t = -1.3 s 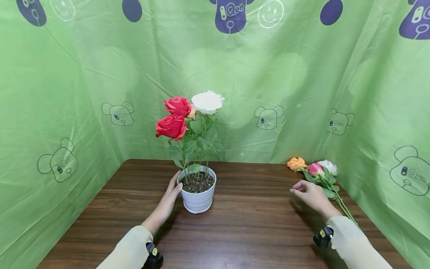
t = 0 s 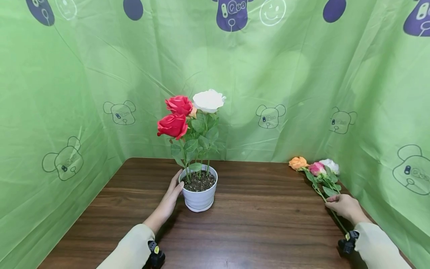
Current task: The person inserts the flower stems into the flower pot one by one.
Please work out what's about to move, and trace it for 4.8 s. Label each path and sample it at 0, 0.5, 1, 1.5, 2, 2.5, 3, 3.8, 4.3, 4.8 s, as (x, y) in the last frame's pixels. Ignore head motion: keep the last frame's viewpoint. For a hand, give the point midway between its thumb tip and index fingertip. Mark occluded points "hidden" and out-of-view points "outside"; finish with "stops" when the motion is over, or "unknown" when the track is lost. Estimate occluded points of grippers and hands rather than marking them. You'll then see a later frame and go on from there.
orange rose with stem: (316, 185) (315, 183) (315, 181) (311, 173) (306, 163) (299, 157) (284, 150) (257, 144) (241, 131) (225, 127)
right hand: (328, 205) (326, 204) (323, 200) (319, 195) (313, 187) (303, 182) (285, 177) (255, 170) (237, 161) (220, 156)

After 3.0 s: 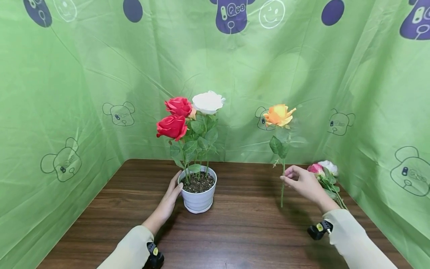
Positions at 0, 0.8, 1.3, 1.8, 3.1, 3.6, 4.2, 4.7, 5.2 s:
orange rose with stem: (282, 151) (255, 145) (239, 132) (224, 128) (205, 138) (201, 143) stops
right hand: (283, 178) (254, 171) (236, 162) (219, 158) (206, 163) (204, 165) (205, 167) (205, 170) (205, 172)

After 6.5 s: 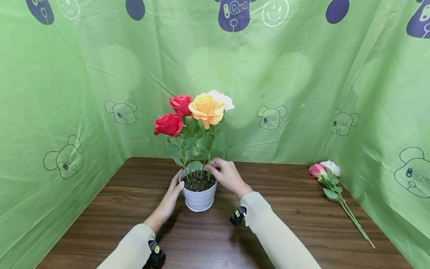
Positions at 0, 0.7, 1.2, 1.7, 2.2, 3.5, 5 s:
right hand: (205, 169) (207, 167) (214, 168) (234, 172) (259, 178) (340, 194) (345, 208)

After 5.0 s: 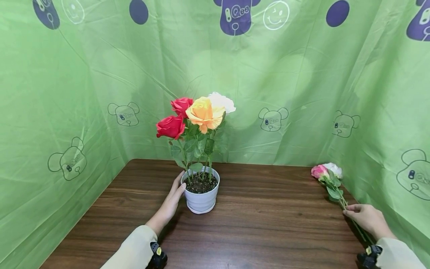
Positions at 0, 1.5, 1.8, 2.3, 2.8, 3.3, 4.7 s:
pink rose with stem: (337, 195) (317, 179) (313, 174) (297, 167) (275, 161) (256, 152) (207, 153)
right hand: (347, 211) (324, 197) (316, 193) (299, 187) (276, 182) (255, 176) (203, 171)

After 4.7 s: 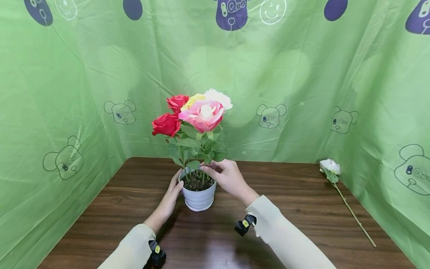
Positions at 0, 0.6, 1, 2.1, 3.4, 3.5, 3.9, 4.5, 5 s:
pink rose with stem: (203, 151) (195, 148) (194, 148) (188, 156) stops
right hand: (200, 169) (192, 168) (192, 167) (190, 178) (192, 181) (192, 182) (191, 182) (193, 182) (203, 182)

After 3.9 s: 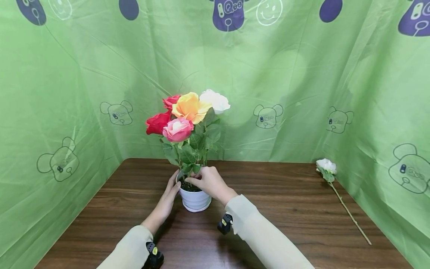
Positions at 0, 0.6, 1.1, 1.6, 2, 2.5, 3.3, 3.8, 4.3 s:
right hand: (189, 183) (190, 182) (200, 182) (226, 183) (257, 184) (295, 186) (341, 200) unknown

